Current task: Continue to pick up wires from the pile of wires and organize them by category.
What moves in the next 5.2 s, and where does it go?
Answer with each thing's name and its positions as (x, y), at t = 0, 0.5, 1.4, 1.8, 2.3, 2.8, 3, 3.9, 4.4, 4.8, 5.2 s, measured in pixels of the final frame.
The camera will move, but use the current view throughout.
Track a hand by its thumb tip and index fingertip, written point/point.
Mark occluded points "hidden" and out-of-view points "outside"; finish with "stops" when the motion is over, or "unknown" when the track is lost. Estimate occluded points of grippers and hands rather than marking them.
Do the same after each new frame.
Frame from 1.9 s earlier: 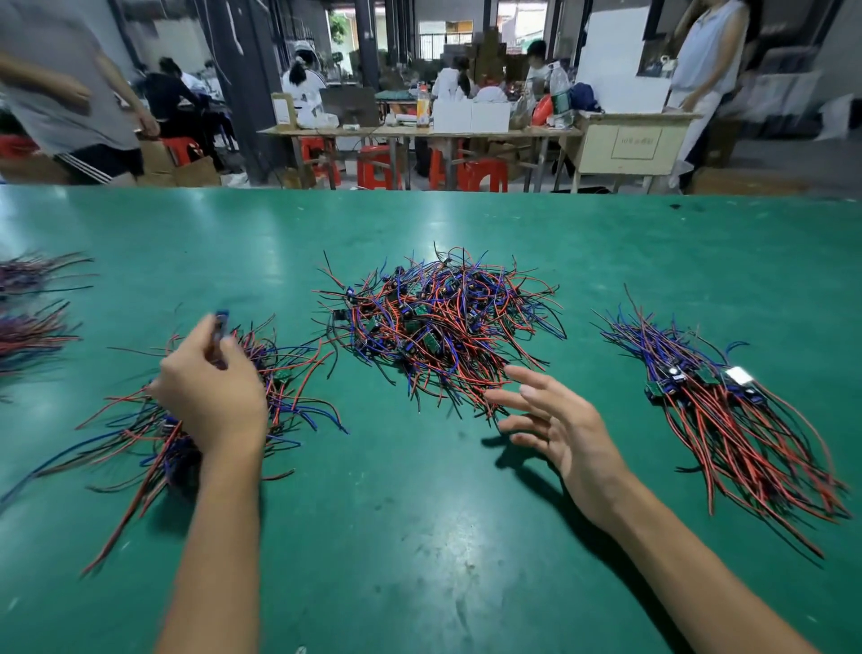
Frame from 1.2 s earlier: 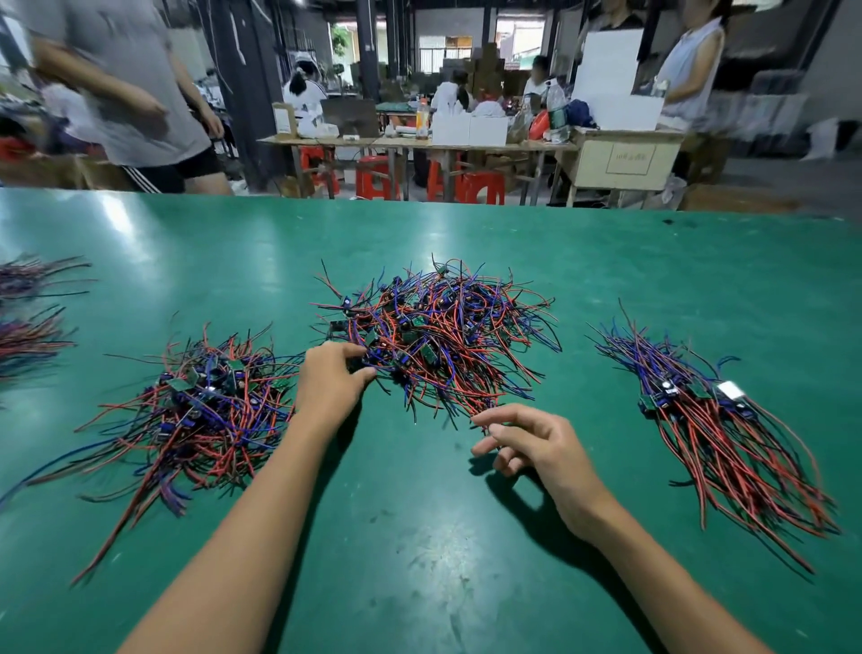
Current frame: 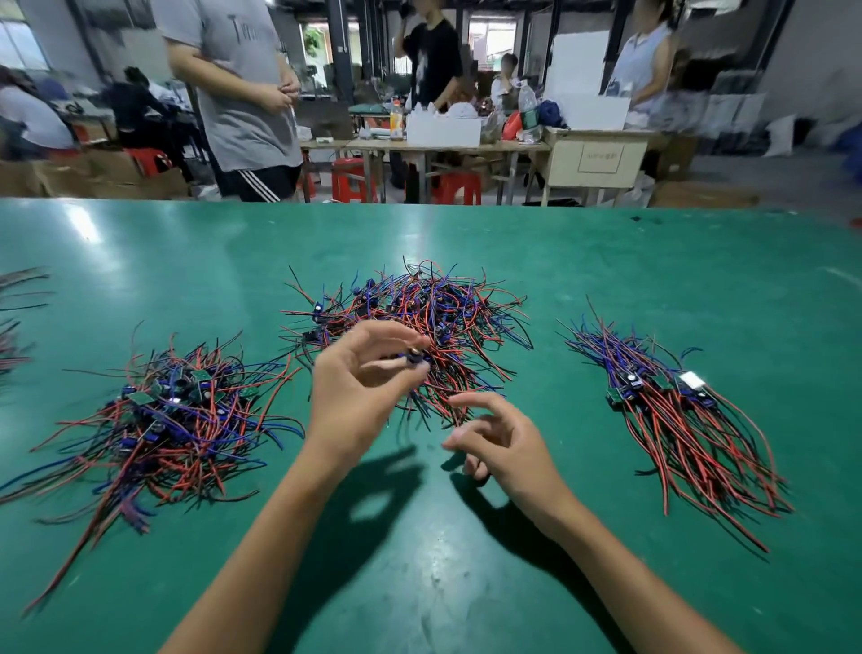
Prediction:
small circuit module with colored wires: (416, 356) (474, 393) (500, 368) (478, 387) (371, 333) (219, 314) (166, 373) hidden hidden hidden hidden
small circuit module with colored wires: hidden hidden hidden hidden hidden hidden hidden (385, 394) (412, 383) (423, 366) (370, 329)
left hand: (427, 367)/(415, 339) (478, 410)/(472, 359) (431, 387)/(434, 411) (445, 421)/(456, 417) (374, 345)/(387, 346) (227, 321)/(236, 330) (170, 381)/(154, 385) (398, 394)/(406, 344) (436, 386)/(430, 359) (427, 374)/(431, 348) (374, 339)/(366, 308)
right hand: (449, 432)/(449, 404) (489, 378)/(471, 376) (525, 362)/(525, 358) (500, 374)/(496, 368) (473, 398)/(464, 381) (471, 420)/(459, 404) (473, 422)/(459, 409) (443, 393)/(447, 408) (537, 351)/(523, 355) (517, 348)/(520, 381) (465, 376)/(460, 353)

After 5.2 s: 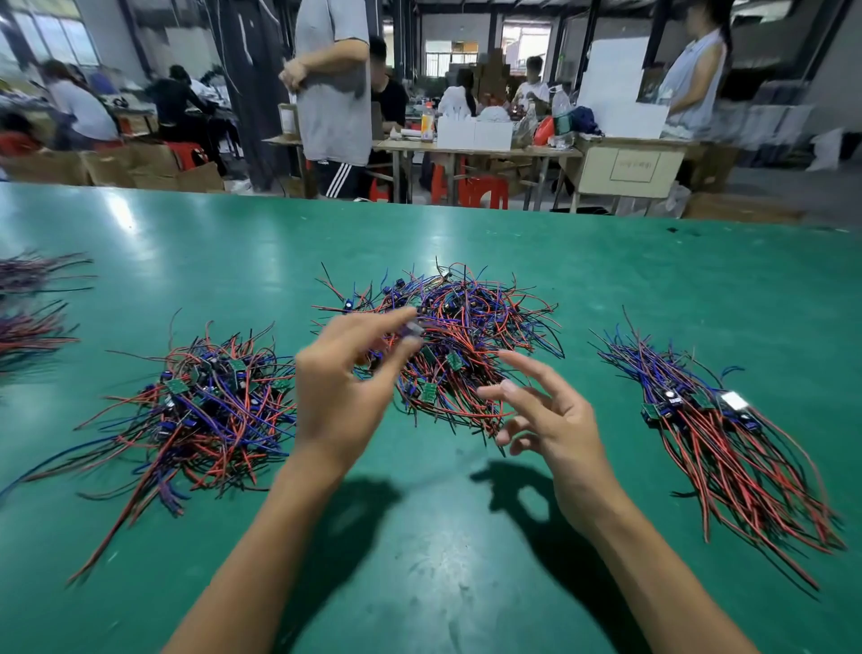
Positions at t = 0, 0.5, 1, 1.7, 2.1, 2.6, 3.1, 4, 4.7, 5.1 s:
small circuit module with colored wires: (411, 329) (232, 371) hidden hidden hidden hidden hidden hidden hidden hidden
small circuit module with long red, black and blue wires: hidden (446, 404) (452, 393) (460, 423) (490, 421) (494, 412) (494, 411) (484, 419) (495, 443) (466, 374)
left hand: (414, 339)/(408, 308) (246, 370)/(234, 362) (449, 387)/(457, 391) (466, 395)/(478, 409) (488, 422)/(490, 427) (492, 405)/(486, 419) (488, 403)/(488, 420) (500, 418)/(490, 444) (511, 420)/(520, 443) (465, 365)/(487, 348)
right hand: (503, 383)/(498, 358) (447, 426)/(452, 405) (512, 390)/(514, 391) (507, 390)/(504, 381) (509, 384)/(538, 362) (511, 383)/(516, 384) (510, 385)/(512, 384) (512, 398)/(481, 398) (602, 371)/(575, 362) (469, 414)/(461, 401)

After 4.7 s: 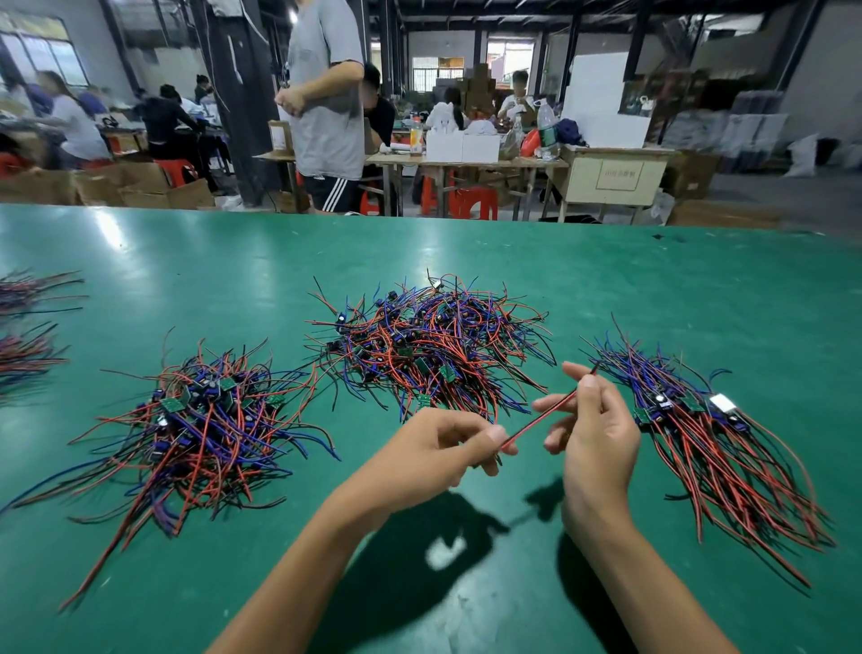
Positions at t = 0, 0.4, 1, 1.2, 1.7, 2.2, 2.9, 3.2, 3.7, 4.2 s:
small circuit module with long red, black and blue wires: (490, 453) (460, 385) (447, 370) (452, 373) (472, 391) (501, 407) (498, 441) (486, 459) (476, 461) (480, 485)
left hand: (506, 430)/(515, 452) (458, 377)/(480, 359) (439, 364)/(443, 354) (442, 367)/(440, 362) (491, 409)/(460, 387) (431, 360)/(437, 351) (491, 417)/(503, 450) (495, 438)/(508, 455) (486, 443)/(496, 469) (493, 468)/(504, 498)
right hand: (593, 379)/(566, 370) (464, 425)/(456, 412) (477, 412)/(469, 398) (458, 428)/(462, 400) (503, 390)/(481, 381) (517, 386)/(498, 392) (506, 407)/(489, 413) (497, 411)/(480, 427) (488, 417)/(459, 422) (539, 401)/(531, 408)

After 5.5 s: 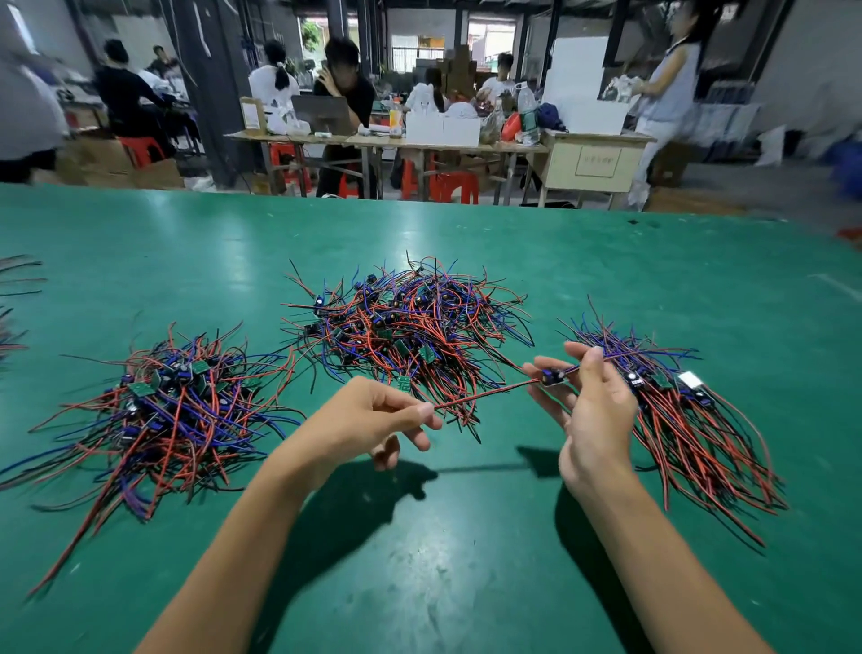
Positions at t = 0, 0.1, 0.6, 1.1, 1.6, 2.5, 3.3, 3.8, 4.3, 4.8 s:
small circuit module with long red, black and blue wires: (551, 378) (572, 371) (651, 380) hidden hidden hidden hidden hidden hidden hidden
small circuit module with long red, black and blue wires: hidden hidden hidden hidden (479, 389) (477, 376) (418, 391) (414, 380) (421, 344) (410, 338)
left hand: (433, 404)/(439, 426) (433, 395)/(446, 417) (408, 382)/(430, 399) (400, 382)/(419, 399) (413, 404)/(425, 422) (420, 397)/(429, 417) (407, 407)/(432, 371) (414, 382)/(429, 371) (419, 344)/(424, 370) (408, 332)/(409, 342)
right hand: (599, 349)/(568, 350) (620, 339)/(587, 339) (606, 364)/(650, 353) (467, 371)/(473, 376) (470, 378)/(477, 388) (481, 366)/(474, 371) (465, 364)/(453, 370) (463, 352)/(446, 361) (534, 318)/(523, 317) (471, 348)/(467, 370)

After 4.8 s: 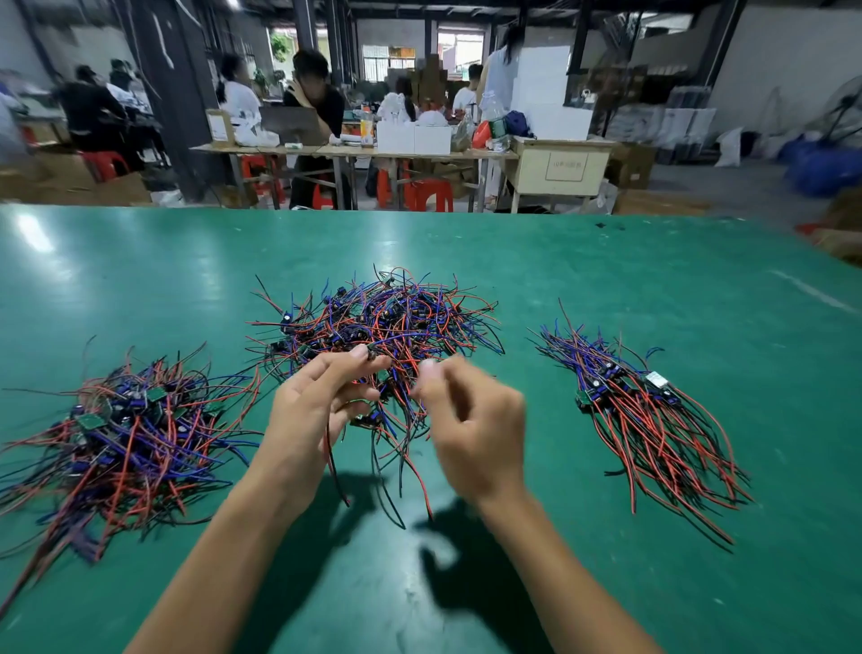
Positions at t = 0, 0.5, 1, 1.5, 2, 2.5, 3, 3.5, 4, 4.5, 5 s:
small circuit module with long red, black and blue wires: (369, 356) (394, 415) (398, 432) (399, 430) (406, 467) (394, 405) (383, 375) (418, 398) (402, 459) (401, 464) (404, 485)
left hand: (365, 350)/(370, 359) (392, 397)/(402, 416) (401, 417)/(412, 420) (410, 410)/(426, 416) (422, 454)/(429, 467) (394, 384)/(409, 386) (373, 363)/(387, 376) (371, 361)/(403, 378) (417, 431)/(423, 422) (421, 433)/(426, 445) (438, 467)/(434, 481)
right hand: (430, 363)/(429, 385) (408, 374)/(402, 386) (402, 385)/(404, 411) (416, 389)/(387, 402) (466, 386)/(458, 386) (429, 374)/(412, 391) (396, 380)/(394, 393) (423, 390)/(428, 404) (428, 392)/(424, 412) (430, 395)/(409, 401) (471, 395)/(473, 395)

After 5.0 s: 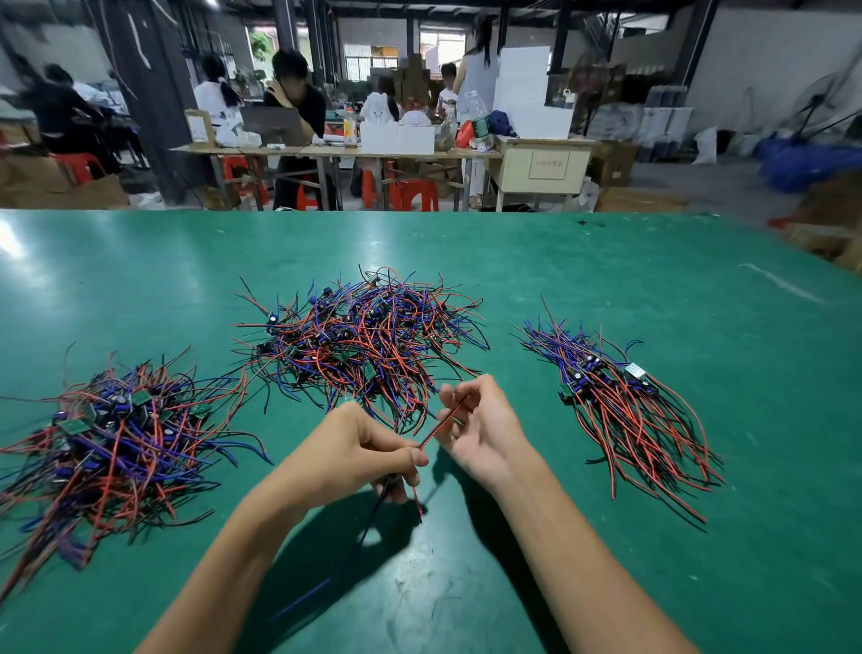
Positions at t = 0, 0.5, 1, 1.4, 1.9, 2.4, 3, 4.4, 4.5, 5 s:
small circuit module with long red, black and blue wires: (392, 479) (402, 417) (406, 391) (411, 385) (410, 378) (486, 345) hidden hidden hidden hidden
small circuit module with colored wires: hidden hidden hidden hidden hidden (358, 416) (369, 436) (368, 361) (276, 311) hidden
left hand: (425, 459)/(420, 473) (404, 423)/(404, 410) (381, 388)/(383, 402) (392, 394)/(394, 393) (379, 394)/(385, 385) (371, 390)/(368, 389) (403, 441)/(387, 422) (361, 378)/(360, 377) (274, 332)/(277, 333) (197, 374)/(183, 349)
right hand: (456, 389)/(458, 389) (421, 379)/(406, 372) (445, 354)/(440, 361) (455, 352)/(446, 340) (440, 358)/(435, 348) (515, 339)/(512, 331) (508, 371)/(514, 359) (394, 379)/(382, 410) (384, 400)/(398, 410) (413, 399)/(415, 406)

